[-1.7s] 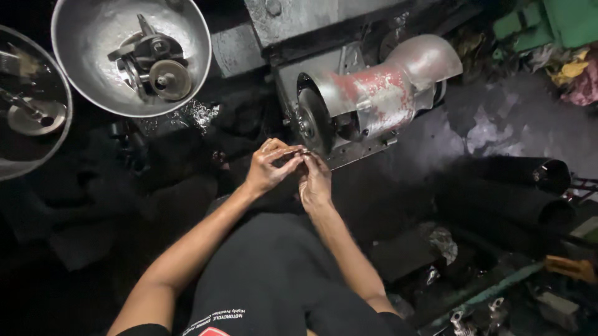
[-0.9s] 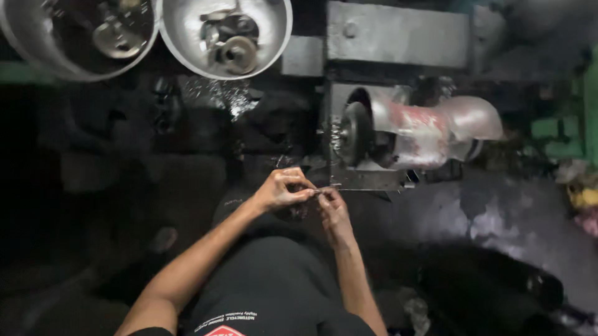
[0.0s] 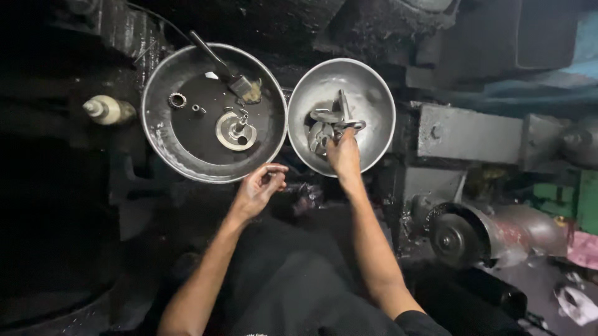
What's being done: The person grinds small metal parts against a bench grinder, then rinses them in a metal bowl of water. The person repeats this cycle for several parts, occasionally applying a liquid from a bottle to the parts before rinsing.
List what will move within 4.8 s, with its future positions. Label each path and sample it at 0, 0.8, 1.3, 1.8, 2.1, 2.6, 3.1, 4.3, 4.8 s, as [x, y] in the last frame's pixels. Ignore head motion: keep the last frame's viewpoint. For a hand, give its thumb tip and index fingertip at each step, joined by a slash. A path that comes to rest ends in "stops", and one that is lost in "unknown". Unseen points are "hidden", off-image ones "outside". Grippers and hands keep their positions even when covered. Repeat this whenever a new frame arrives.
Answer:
silver crank disc with shaft: [324, 116] [324, 116] [324, 116] [320, 116] [338, 118] [358, 102] [209, 142] [157, 132] [239, 128]
plastic squeeze bottle: [110, 110] [110, 110] [110, 110] [110, 110] [110, 110] [110, 110] [110, 110] [204, 52] [323, 113]
left hand: [282, 175]/[287, 169] [326, 156]/[330, 158] [299, 170]/[305, 170] [247, 181]/[256, 178] [217, 181]/[228, 177] [257, 144]/[267, 141] [171, 137]/[199, 124] [106, 122]/[142, 112] [213, 106]/[245, 109]
right hand: [327, 139]/[341, 133] [345, 153]/[355, 142] [343, 126]/[354, 103] [318, 123]/[319, 105] [344, 122]/[343, 111] [369, 116]/[389, 122] [220, 161]/[232, 150] [195, 91]/[175, 23] [310, 144]/[342, 92]

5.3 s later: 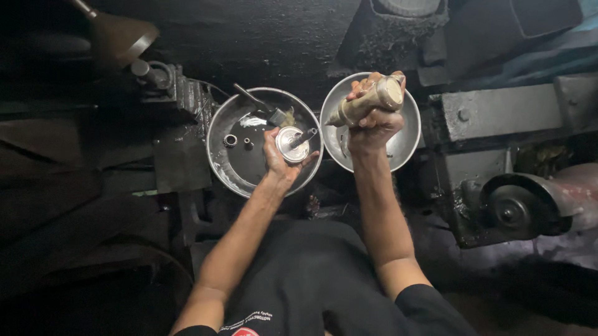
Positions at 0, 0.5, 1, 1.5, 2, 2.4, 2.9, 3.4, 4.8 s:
silver crank disc with shaft: [293, 144] [291, 141] [257, 161] [183, 164] [200, 150] [225, 156] [226, 150] [230, 157] [254, 155]
plastic squeeze bottle: [371, 101] [374, 82] [365, 102] [345, 110] stops
left hand: [273, 129]/[297, 127] [270, 126]/[295, 124] [230, 150]/[255, 142] [148, 161]/[175, 147] [166, 145]/[197, 135] [196, 143]/[228, 139] [198, 138]/[228, 133] [203, 145]/[232, 138] [227, 145]/[252, 139]
right hand: [368, 123]/[383, 83] [372, 95]/[382, 66] [369, 93]/[384, 91] [271, 120]/[270, 120] [262, 129]/[264, 122] [262, 139]/[261, 137] [271, 150]/[275, 143] [263, 152]/[264, 149] [307, 106]/[308, 105]

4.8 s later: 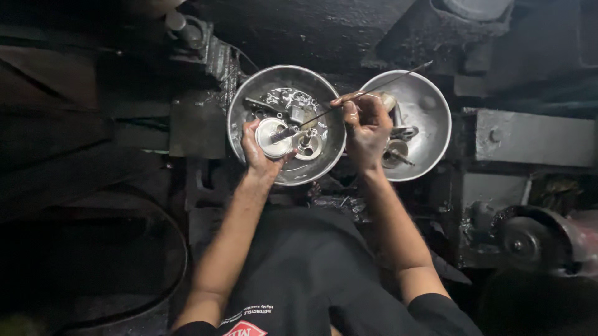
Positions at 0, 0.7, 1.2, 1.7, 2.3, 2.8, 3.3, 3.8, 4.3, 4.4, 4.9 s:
silver crank disc with shaft: [276, 137] [289, 135] [294, 121] [295, 110] [303, 106] [304, 112] [294, 111] [294, 116] [295, 118] [295, 120] [289, 120]
long thin metal rod: [363, 94] [337, 122] [350, 100] [380, 76] [381, 72] [396, 77] [375, 78] [392, 74] [361, 89] [401, 87] [410, 92]
left hand: [251, 122]/[276, 120] [262, 116]/[295, 115] [264, 105]/[288, 101] [265, 92]/[288, 87] [274, 90]/[299, 90] [281, 94]/[300, 94] [266, 97]/[288, 94] [264, 101]/[281, 95] [268, 104]/[284, 99] [268, 103]/[287, 99] [260, 104]/[286, 97]
right hand: [348, 101]/[349, 100] [332, 123]/[333, 109] [360, 95]/[357, 91] [375, 72]/[372, 72] [379, 74]/[373, 68] [383, 76]/[383, 64] [382, 77]/[379, 72] [380, 74]/[377, 74] [374, 80]/[378, 83] [402, 78]/[402, 80] [402, 92]/[425, 88]

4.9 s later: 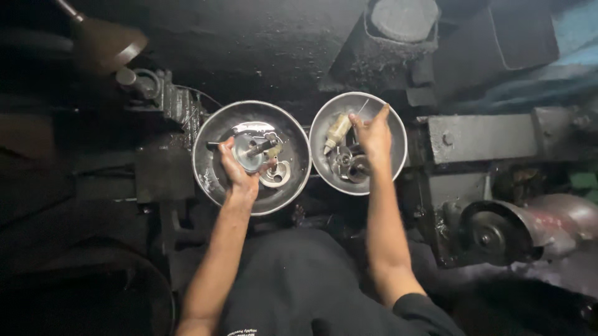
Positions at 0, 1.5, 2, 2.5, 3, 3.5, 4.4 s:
silver crank disc with shaft: [250, 152] [294, 123] [240, 165] [234, 171] [245, 171] [243, 177] [244, 186]
plastic squeeze bottle: [337, 131] [337, 131] [337, 131] [341, 116] [304, 131] [277, 155] [270, 163]
long thin metal rod: [359, 112] hidden [334, 137] stops
left hand: [219, 141]/[245, 131] [189, 139]/[246, 110] [230, 150]/[245, 146] [221, 155]/[237, 153] [227, 151]/[253, 155] [225, 155]/[255, 160] [232, 164]/[250, 170]
right hand: [350, 113]/[371, 107] [353, 94]/[316, 109] [256, 140]/[270, 131] [330, 117]/[345, 116] [327, 144]/[309, 110] [287, 163]/[281, 140] [262, 164]/[263, 156]

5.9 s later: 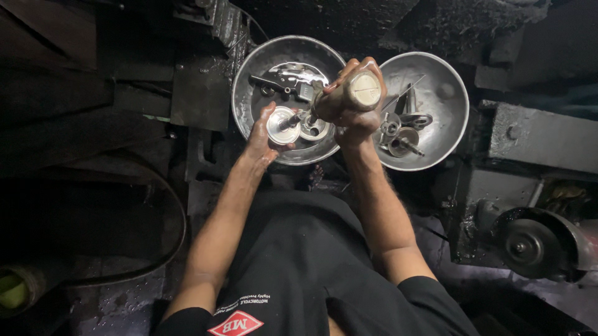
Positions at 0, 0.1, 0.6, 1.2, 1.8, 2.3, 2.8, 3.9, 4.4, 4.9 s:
silver crank disc with shaft: [284, 125] [284, 125] [272, 129] [283, 127] [290, 134] [287, 134] [289, 126] [291, 119] [297, 113] [300, 114]
plastic squeeze bottle: [351, 95] [352, 95] [337, 85] stops
long thin metal rod: [405, 93] [405, 93] [406, 94] [398, 89] [388, 106] [334, 126] [376, 104] [367, 89] [353, 80] [392, 76]
left hand: [272, 102]/[296, 111] [270, 102]/[295, 111] [261, 106]/[286, 114] [270, 103]/[295, 112] [278, 109]/[301, 115] [275, 110]/[298, 116] [277, 104]/[302, 113] [275, 102]/[299, 102] [278, 94]/[303, 97] [283, 88]/[304, 92]
right hand: [347, 109]/[352, 81] [350, 108]/[352, 78] [393, 82]/[405, 80] [384, 94]/[377, 98] [375, 107]/[371, 107] [330, 130]/[330, 120] [358, 106]/[362, 105] [369, 85]/[377, 87] [374, 77]/[374, 60] [382, 77]/[379, 59]

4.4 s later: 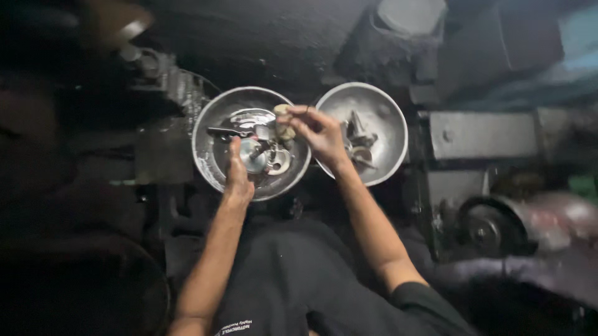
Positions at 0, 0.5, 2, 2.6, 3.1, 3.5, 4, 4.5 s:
silver crank disc with shaft: [253, 154] [257, 154] [254, 162] [251, 163] [244, 161] [266, 160] [264, 138] [273, 130]
long thin metal rod: [292, 118] [324, 109] [317, 120] [318, 126] [352, 111] hidden hidden hidden
left hand: [232, 140]/[256, 139] [236, 135]/[257, 135] [232, 145]/[246, 138] [231, 145]/[245, 140] [227, 147]/[238, 139] [243, 139]/[271, 141] [215, 125]/[270, 106] [219, 133]/[248, 117]
right hand: [307, 112]/[305, 99] [314, 111]/[309, 98] [312, 116]/[310, 120] [311, 123]/[310, 125] [340, 114]/[340, 119] [302, 135]/[280, 139] [324, 98]/[299, 120] [330, 94]/[306, 112]

